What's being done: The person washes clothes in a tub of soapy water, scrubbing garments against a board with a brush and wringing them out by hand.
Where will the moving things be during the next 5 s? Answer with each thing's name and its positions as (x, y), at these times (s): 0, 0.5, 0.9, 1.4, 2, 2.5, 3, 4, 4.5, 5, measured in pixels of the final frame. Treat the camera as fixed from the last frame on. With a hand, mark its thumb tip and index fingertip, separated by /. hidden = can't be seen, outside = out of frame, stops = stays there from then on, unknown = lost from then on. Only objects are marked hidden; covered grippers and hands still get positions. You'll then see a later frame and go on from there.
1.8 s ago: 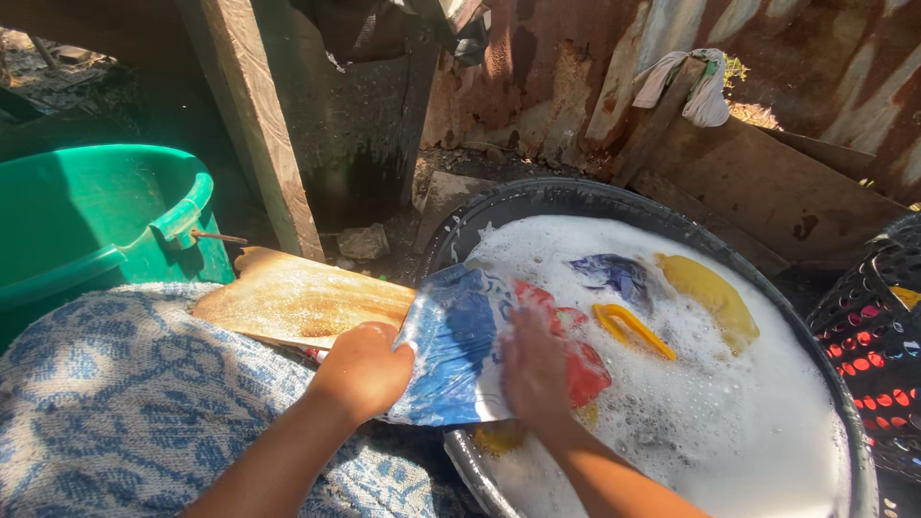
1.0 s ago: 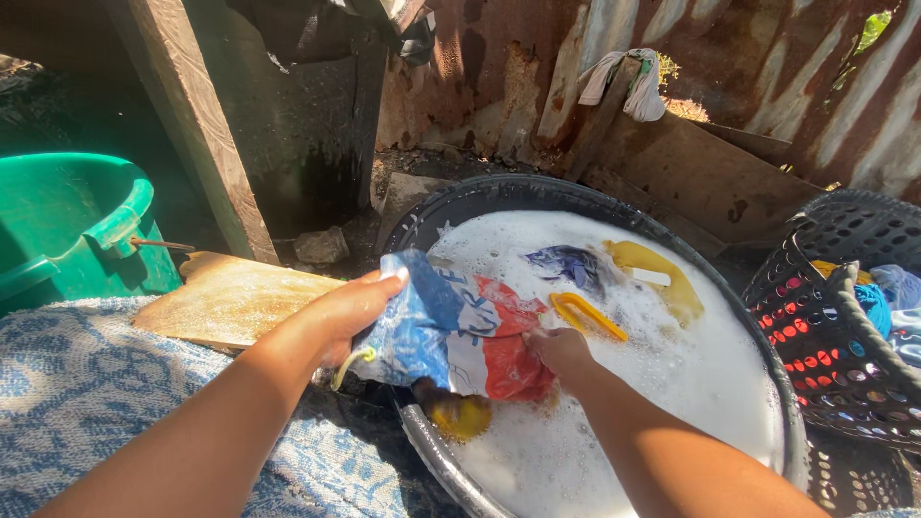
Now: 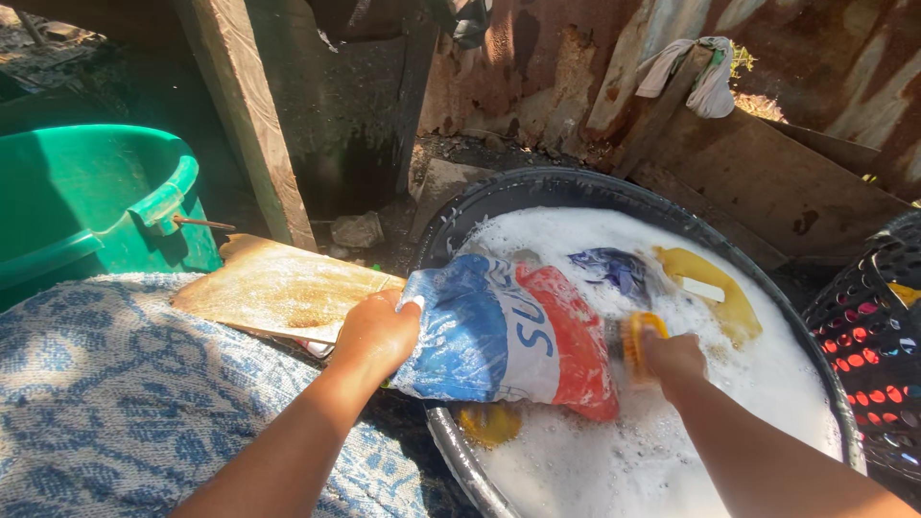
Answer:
blue, white and red printed shorts: (507, 335) (509, 324) (499, 324) (495, 331) (500, 328) (543, 323) (586, 161) (532, 292) (486, 289) (488, 290)
yellow-orange scrub brush: (638, 345) (467, 301) (455, 328) (575, 350) (446, 317) (692, 276) (707, 221) (716, 330) (537, 288) (430, 328)
left hand: (418, 301)/(410, 307) (395, 294)/(396, 306) (393, 298)/(395, 306) (398, 301)/(398, 306) (394, 310)/(391, 318) (503, 220)/(511, 232) outside/(670, 5) (451, 265)/(460, 272) (415, 307)/(417, 326) (399, 311)/(403, 325)
right hand: (623, 341)/(660, 331) (461, 319)/(476, 282) (476, 340)/(487, 307) (537, 330)/(546, 306) (469, 326)/(476, 297) (665, 268)/(692, 268) (708, 194)/(656, 216) (706, 303)/(699, 312) (515, 311)/(562, 286) (456, 323)/(475, 296)

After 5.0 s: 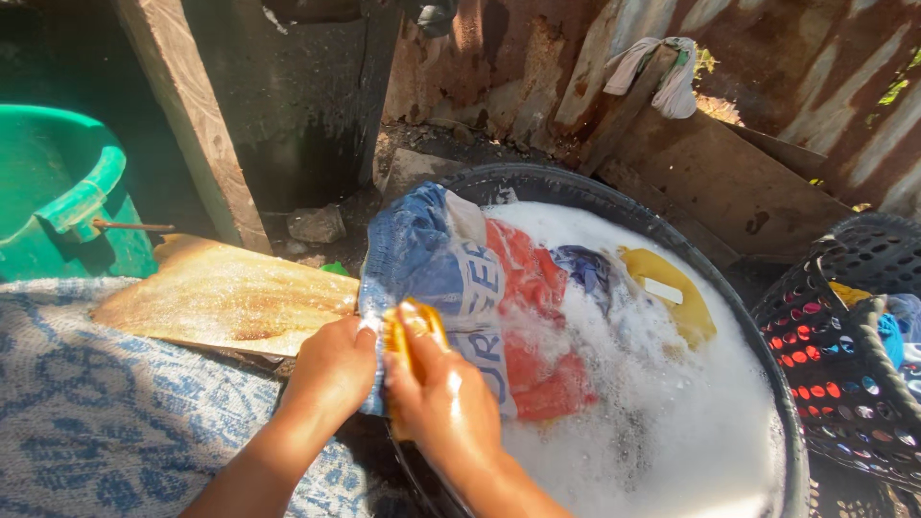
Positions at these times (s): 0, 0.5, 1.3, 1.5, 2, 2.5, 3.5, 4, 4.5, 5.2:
blue, white and red printed shorts: (472, 305) (475, 307) (471, 319) (482, 322) (490, 310) (480, 313) (485, 318) (486, 330) (480, 328) (492, 322)
yellow-orange scrub brush: (413, 353) (548, 352) (550, 358) (570, 363) (441, 330) (562, 359) (397, 331) (598, 366) (414, 335) (449, 321)
left hand: (376, 329)/(379, 342) (377, 327)/(373, 344) (378, 322)/(366, 335) (405, 310)/(384, 316) (384, 323)/(386, 333) (381, 324)/(376, 337) (379, 334)/(374, 348) (440, 308)/(439, 318) (378, 331)/(356, 329) (361, 343)/(339, 334)
right hand: (439, 342)/(458, 310) (503, 320)/(513, 293) (541, 330)/(565, 309) (554, 349)/(595, 351) (457, 345)/(468, 309) (524, 339)/(540, 317) (439, 329)/(451, 296) (575, 364)/(633, 363) (424, 341)/(436, 310) (434, 339)/(450, 308)

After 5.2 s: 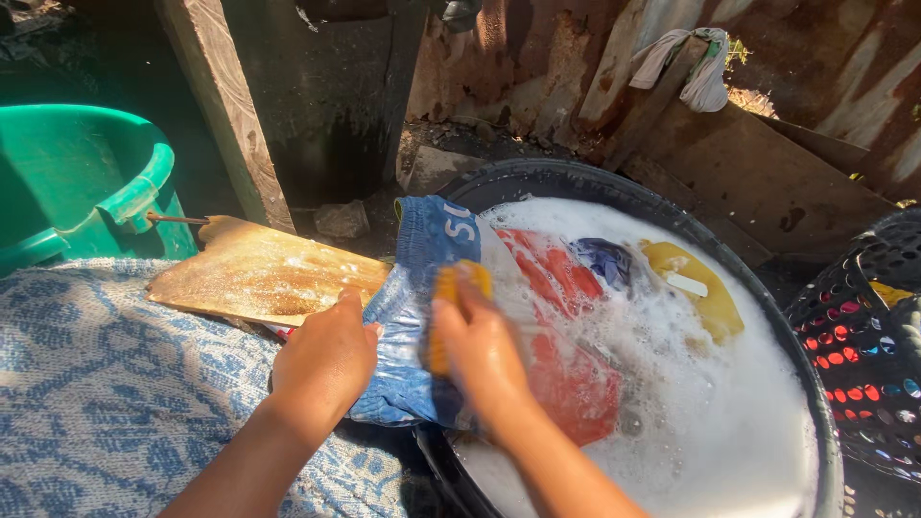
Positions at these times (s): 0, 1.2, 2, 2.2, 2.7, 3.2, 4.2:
blue, white and red printed shorts: (497, 309) (500, 320) (495, 318) (463, 340) (473, 341) (471, 347) (462, 351)
yellow-orange scrub brush: (455, 309) (434, 333) (426, 317) (601, 359) (663, 360) (451, 324) (567, 371)
left hand: (368, 328)/(348, 319) (370, 289)/(349, 277) (350, 302)/(333, 300) (347, 328)/(327, 312) (375, 261)/(357, 264) (365, 288)/(344, 283) (354, 286)/(333, 277)
right hand: (440, 326)/(457, 298) (439, 317)/(454, 283) (447, 295)/(457, 277) (571, 318)/(580, 306) (618, 357)/(633, 359) (455, 309)/(463, 280) (529, 313)/(545, 301)

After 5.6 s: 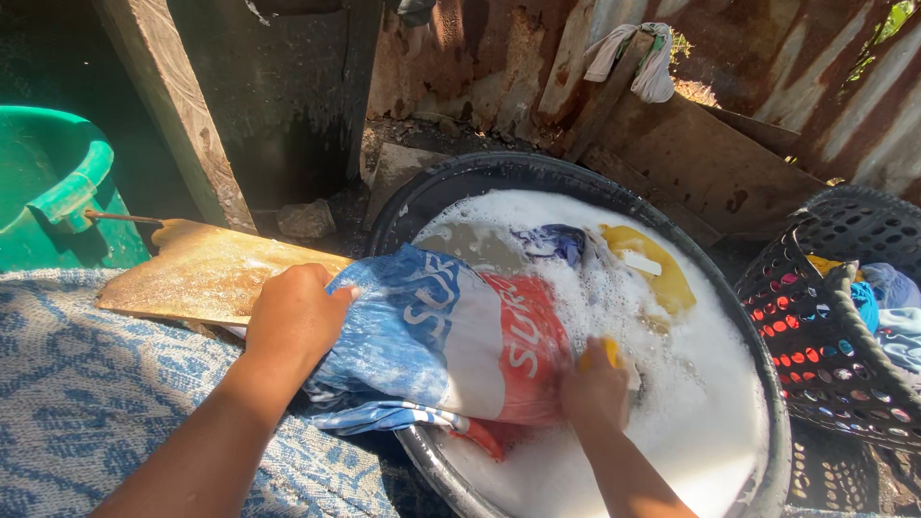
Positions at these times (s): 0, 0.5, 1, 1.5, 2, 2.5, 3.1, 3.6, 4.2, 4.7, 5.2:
blue, white and red printed shorts: (449, 342) (421, 343) (465, 367) (686, 162) (483, 268) (487, 249) (463, 273) (442, 269) (448, 267) (433, 270) (436, 281)
yellow-orange scrub brush: (610, 360) (501, 326) (598, 363) (699, 286) (630, 333) (648, 266) (426, 305) (445, 330) (396, 322) (516, 323) (479, 317)
left hand: (345, 282)/(326, 292) (324, 290)/(301, 290) (430, 242)/(443, 266) unknown
right hand: (556, 348)/(594, 332) (479, 298)/(490, 288) (570, 340)/(575, 334) (807, 180)/(732, 170) (625, 284)/(624, 302) (631, 241)/(633, 260) (417, 302)/(420, 296) (440, 333)/(447, 306) (384, 324)/(393, 284) (469, 297)/(482, 283) (458, 293)/(472, 274)

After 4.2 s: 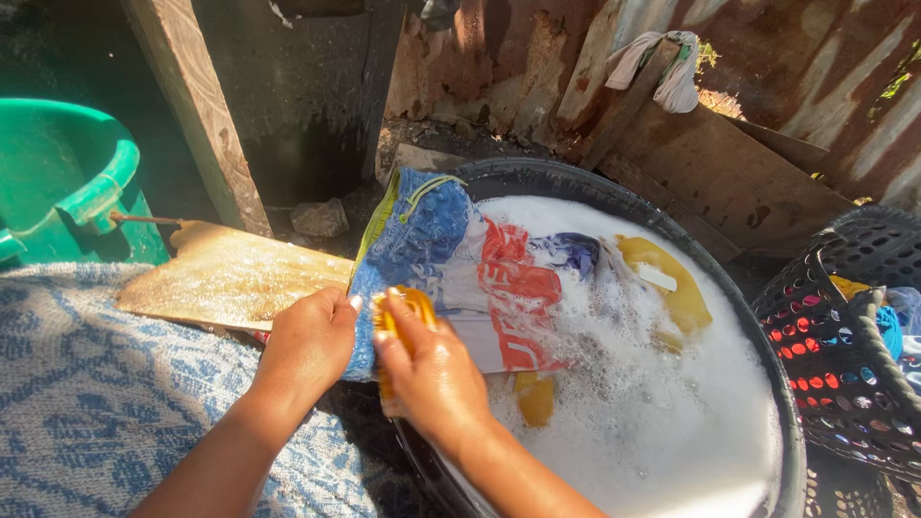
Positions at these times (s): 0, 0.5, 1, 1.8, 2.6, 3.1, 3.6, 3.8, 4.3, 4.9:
blue, white and red printed shorts: (458, 283) (442, 286) (445, 298) (444, 293) (451, 293) (437, 296) stops
yellow-orange scrub brush: (401, 338) (523, 343) (485, 336) (378, 353) (400, 348) (521, 347) (582, 363) (669, 400) (535, 354) (372, 344)
left hand: (356, 305)/(353, 318) (352, 315)/(349, 336) (348, 316)/(346, 332) (345, 317)/(341, 337) (342, 313)/(343, 332) (340, 319)/(329, 353) (341, 320)/(341, 342) (341, 321)/(339, 344) (339, 322)/(338, 335) (336, 316)/(337, 327)
right hand: (390, 341)/(400, 299) (477, 314)/(490, 300) (466, 311)/(480, 291) (372, 355)/(383, 324) (415, 335)/(428, 303) (488, 305)/(498, 287) (570, 341)/(598, 329) (628, 374)/(658, 363) (499, 317)/(514, 304) (384, 335)/(396, 301)

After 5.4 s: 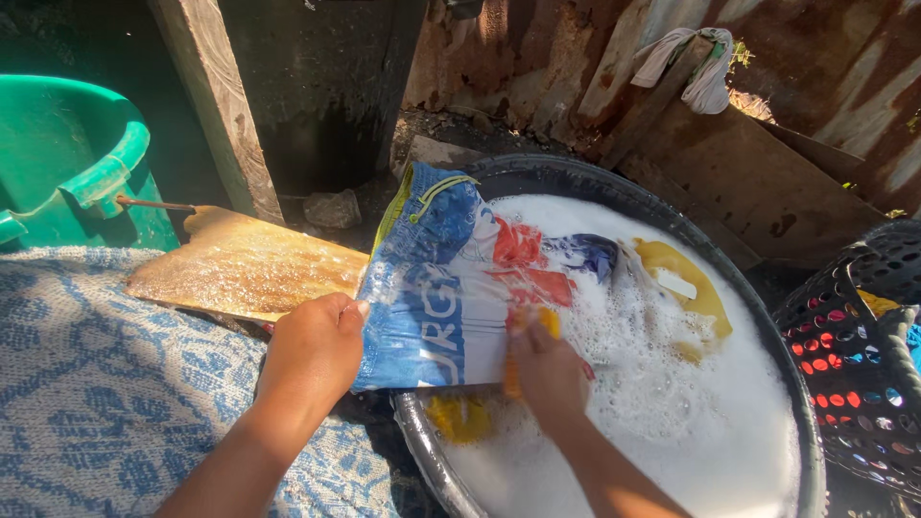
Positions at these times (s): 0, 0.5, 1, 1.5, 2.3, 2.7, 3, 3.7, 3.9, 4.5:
blue, white and red printed shorts: (463, 288) (474, 296) (482, 305) (470, 298) (472, 293) (469, 299) (466, 301) (478, 314) (487, 311) (457, 308)
yellow-orange scrub brush: (530, 345) (575, 346) (584, 381) (543, 322) (520, 292) (541, 315) (543, 327) (590, 383) (410, 303) (556, 334)
left hand: (359, 312)/(354, 332) (380, 301)/(369, 313) (395, 301)/(379, 303) (378, 313)/(362, 305) (379, 309)/(362, 303) (379, 308)/(364, 302) (379, 309)/(362, 305) (399, 326)/(378, 322) (391, 330)/(367, 323) (374, 313)/(356, 311)
right hand: (512, 329)/(521, 316) (569, 316)/(594, 302) (562, 369)/(638, 343) (528, 298)/(539, 297) (504, 273)/(516, 272) (527, 302)/(540, 285) (530, 312)/(544, 292) (570, 374)/(642, 345) (422, 326)/(440, 282) (533, 310)/(549, 296)

